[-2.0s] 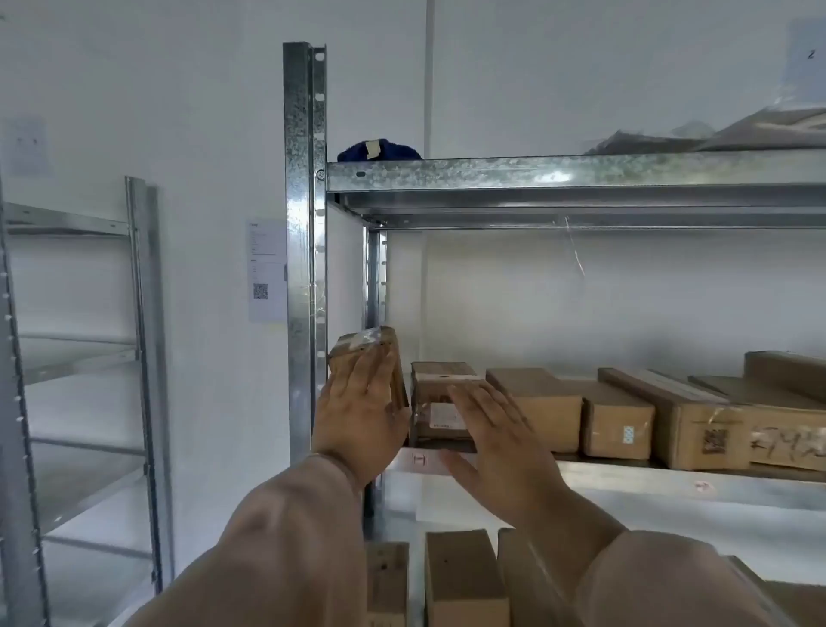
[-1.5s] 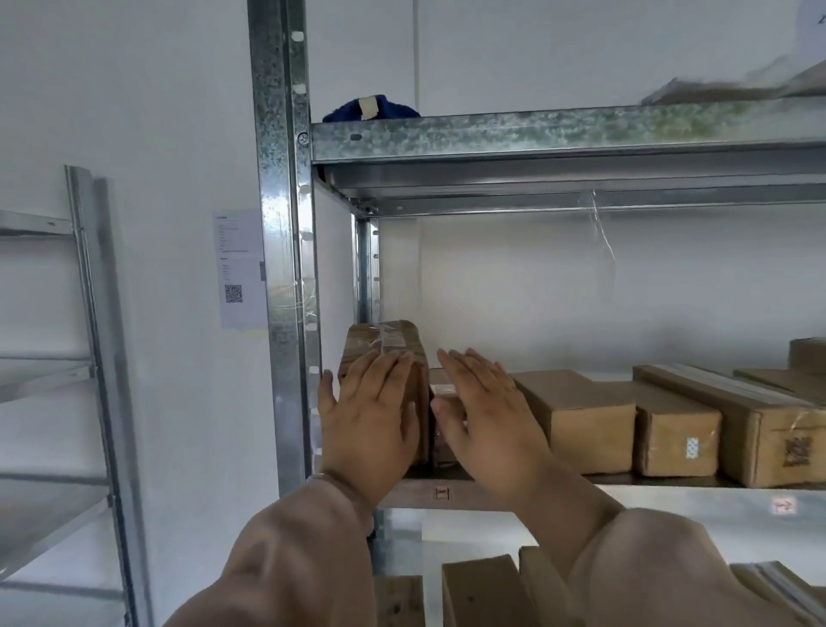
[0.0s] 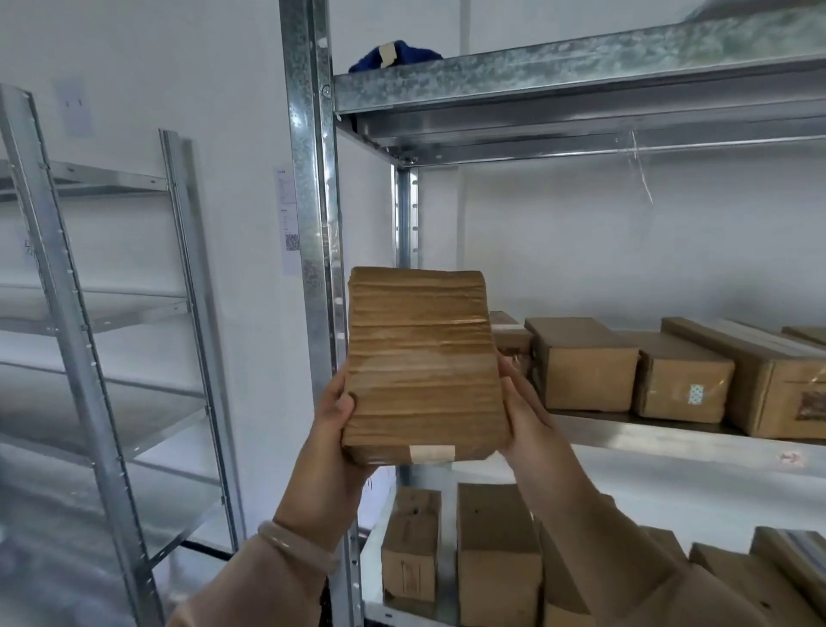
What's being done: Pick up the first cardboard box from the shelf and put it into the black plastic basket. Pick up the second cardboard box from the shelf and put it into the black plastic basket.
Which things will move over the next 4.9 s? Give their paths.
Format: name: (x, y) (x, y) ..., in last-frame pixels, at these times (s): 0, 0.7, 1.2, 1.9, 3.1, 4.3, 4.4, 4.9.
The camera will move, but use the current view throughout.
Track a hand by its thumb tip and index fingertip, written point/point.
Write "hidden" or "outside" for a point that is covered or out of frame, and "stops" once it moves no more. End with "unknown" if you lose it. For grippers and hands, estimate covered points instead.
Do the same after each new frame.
brown parcel with pink note: (421, 366) (433, 553) outside (199, 604) (303, 585) hidden hidden hidden
left hand: (348, 389)/(366, 363) (405, 604)/(401, 557) outside outside/(181, 613) (283, 594)/(287, 587) (233, 552)/(245, 520) (241, 562)/(253, 522) (384, 474)/(393, 427)
right hand: (502, 376)/(479, 343) (462, 610)/(468, 524) outside/(348, 608) outside/(225, 575) (299, 599)/(322, 581) (237, 576)/(264, 527) (240, 593)/(267, 537) (410, 509)/(435, 452)

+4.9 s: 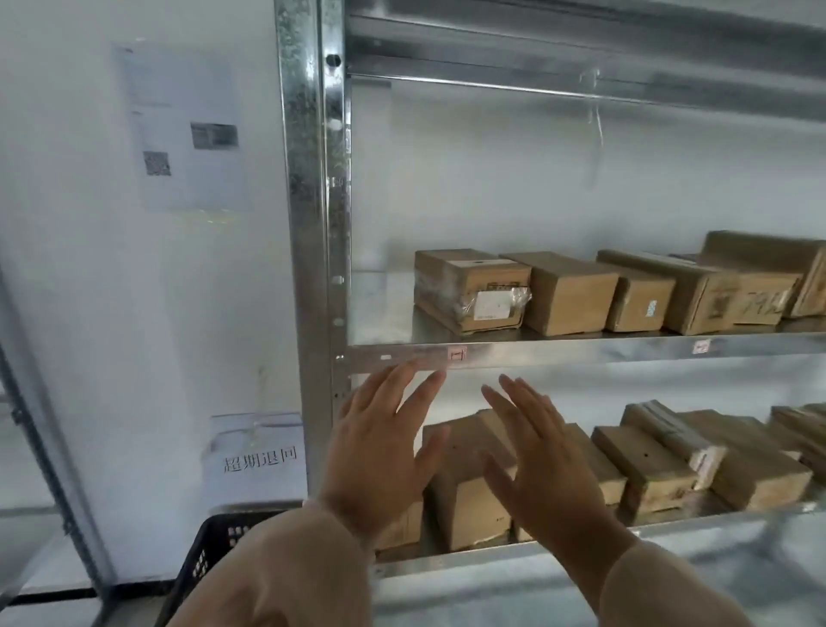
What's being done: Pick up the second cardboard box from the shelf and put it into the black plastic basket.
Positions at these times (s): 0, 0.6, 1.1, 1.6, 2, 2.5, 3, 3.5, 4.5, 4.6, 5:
taped cardboard box with white end label: (472, 290) (474, 292) (470, 265) (465, 250) (469, 263) (445, 292) stops
cardboard box with blue note and handwritten number: (563, 292) (563, 292) (563, 292) (563, 292) (563, 292) (563, 292) (563, 292) (579, 268) (600, 325) (604, 346) (542, 460)
left hand: (446, 423)/(437, 372) (481, 295)/(469, 253) (483, 302)/(466, 261) (474, 242)/(450, 227) (441, 258)/(433, 234) (428, 250)/(409, 252) (588, 252)/(578, 221) (581, 283)/(573, 251) (561, 342)/(542, 317) (555, 364)/(547, 326) (547, 500)/(497, 430)
right hand: (471, 451)/(482, 389) (499, 315)/(519, 264) (517, 284)/(514, 250) (562, 263)/(557, 230) (495, 280)/(506, 244) (474, 281)/(479, 245) (605, 266)/(603, 236) (633, 277)/(628, 250) (670, 360)/(666, 305) (664, 391)/(665, 329) (581, 541)/(587, 448)

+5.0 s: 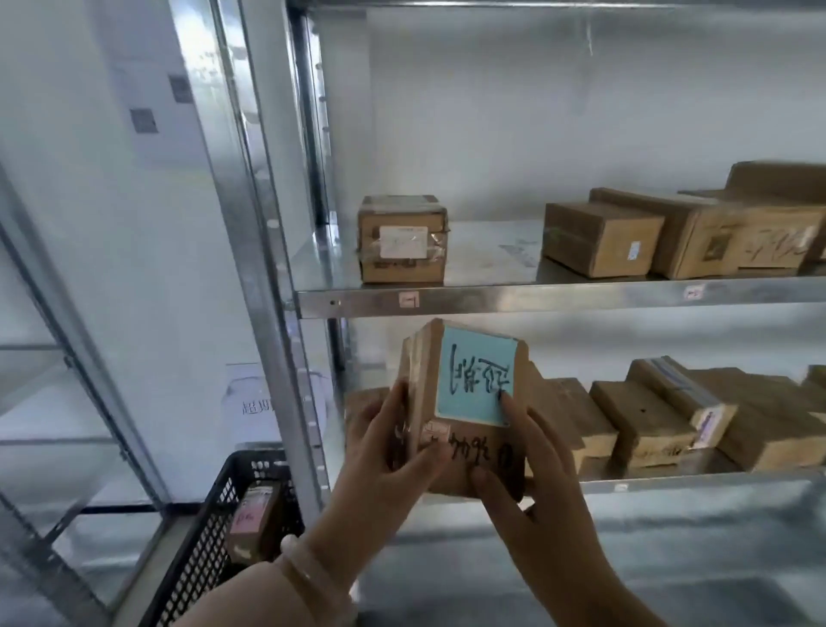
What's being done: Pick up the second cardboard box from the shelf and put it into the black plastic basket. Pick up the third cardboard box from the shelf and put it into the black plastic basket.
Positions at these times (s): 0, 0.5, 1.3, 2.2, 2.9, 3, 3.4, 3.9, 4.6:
cardboard box with blue note and handwritten number: (465, 407) (245, 566) (223, 512) (300, 508) (288, 525) (288, 525) (288, 525) hidden hidden
left hand: (447, 443)/(421, 377) (193, 598)/(198, 538) (207, 532)/(198, 497) (292, 509)/(286, 492) (253, 501)/(256, 477) (241, 497)/(244, 468) (190, 477)/(193, 444) (272, 432)/(263, 367) (553, 271)/(542, 202)
right hand: (477, 483)/(502, 395) outside/(251, 553) (218, 525)/(235, 485) (279, 517)/(293, 495) (261, 502)/(282, 476) (251, 495)/(272, 465) (208, 489)/(226, 443) (307, 453)/(337, 383) (575, 290)/(622, 231)

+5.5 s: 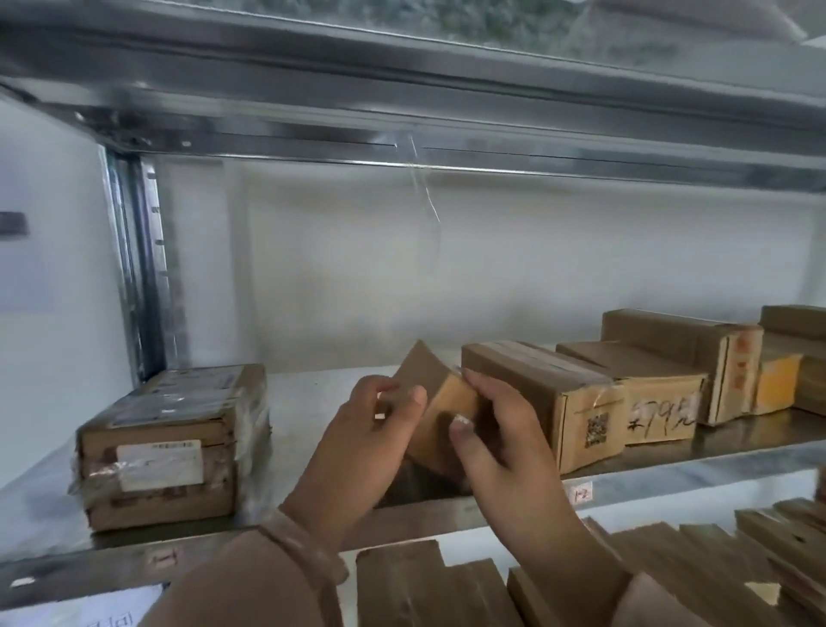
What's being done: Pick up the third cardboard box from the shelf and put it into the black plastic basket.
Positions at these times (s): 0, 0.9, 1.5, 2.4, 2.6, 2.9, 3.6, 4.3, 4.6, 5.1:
small cardboard box with dotted sticker: (432, 411) (383, 403) (350, 420) (336, 428) stops
long cardboard box with QR code and blue note: (549, 402) (549, 402) (549, 402) (564, 410) (544, 408) (533, 395) (528, 364) (500, 527) outside outside
left hand: (415, 387)/(409, 382) (384, 388)/(369, 363) (343, 401)/(323, 398) (611, 423)/(575, 368) (583, 403)/(535, 364) (549, 400)/(524, 374) (516, 394)/(510, 384) outside/(449, 546) outside unknown
right hand: (453, 417)/(462, 369) (411, 418)/(412, 374) (392, 434)/(375, 388) (641, 382)/(627, 370) (613, 397)/(599, 371) (630, 375)/(607, 350) (647, 391)/(626, 336) outside/(606, 558) outside unknown

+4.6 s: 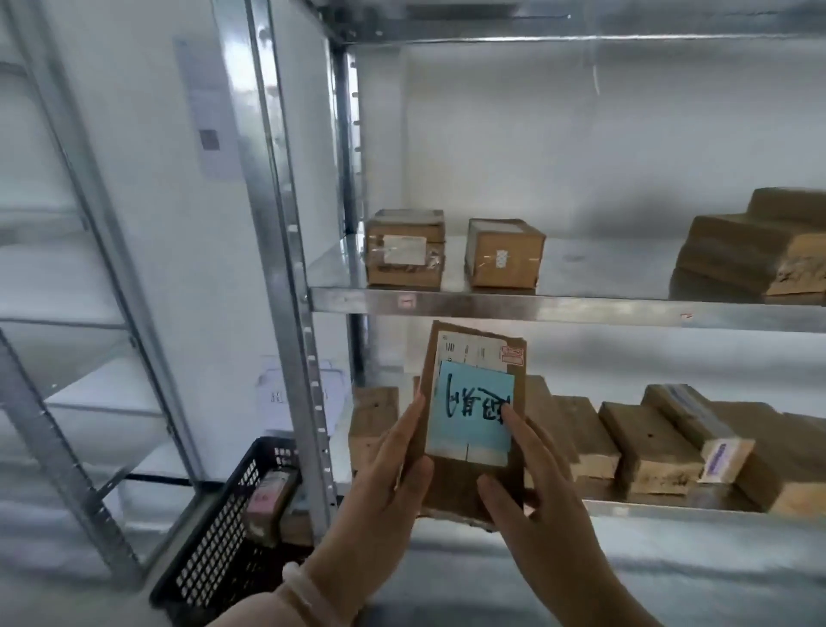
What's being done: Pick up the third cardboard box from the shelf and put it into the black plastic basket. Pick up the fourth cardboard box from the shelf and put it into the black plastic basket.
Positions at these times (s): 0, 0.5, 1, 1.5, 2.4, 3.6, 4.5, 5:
long cardboard box with QR code and blue note: (470, 424) (258, 521) (199, 525) (249, 539) (293, 555) hidden hidden hidden
left hand: (434, 459)/(426, 396) (238, 580)/(228, 515) (184, 558)/(176, 518) (235, 548)/(238, 524) (280, 568)/(284, 543) (488, 464)/(494, 387) (745, 278)/(741, 214) (813, 247)/(793, 202)
right hand: (473, 485)/(503, 421) (259, 569)/(273, 500) (200, 539)/(223, 488) (242, 521)/(259, 487) (265, 545)/(284, 516) (495, 501)/(552, 425) (768, 299)/outside outside

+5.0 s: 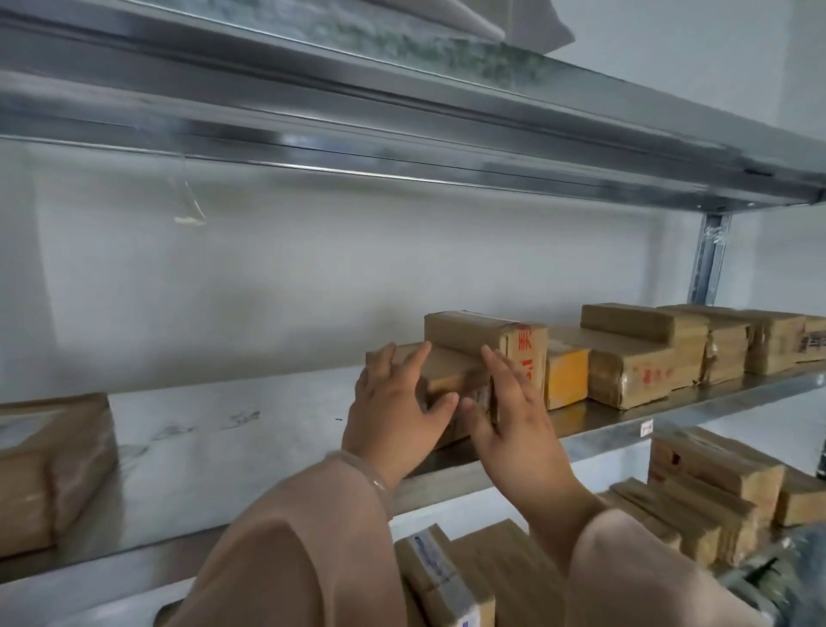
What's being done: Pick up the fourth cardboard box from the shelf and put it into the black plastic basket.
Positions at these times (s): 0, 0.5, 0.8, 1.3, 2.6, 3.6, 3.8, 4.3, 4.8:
cardboard box with handwritten 79: (436, 388) (417, 369) (401, 360) (351, 364) (297, 413) stops
cardboard box with red print and blue note: (493, 356) (493, 356) (493, 356) (493, 356) (480, 364) (466, 355) (467, 347) (480, 333) (495, 394)
left hand: (452, 391)/(429, 340) (401, 394)/(381, 356) (387, 365)/(363, 347) (314, 382)/(287, 354) (476, 368)/(457, 323) (468, 316)/(428, 330) (449, 330)/(420, 331) (432, 362)/(440, 328) (535, 482)/(451, 395)
right hand: (463, 398)/(482, 344) (480, 382)/(489, 339) (425, 384)/(442, 323) (400, 386)/(397, 337) (481, 359)/(504, 317) (486, 380)/(486, 326) (526, 341)/(521, 309) (549, 339)/(544, 309) (558, 446)/(565, 359)

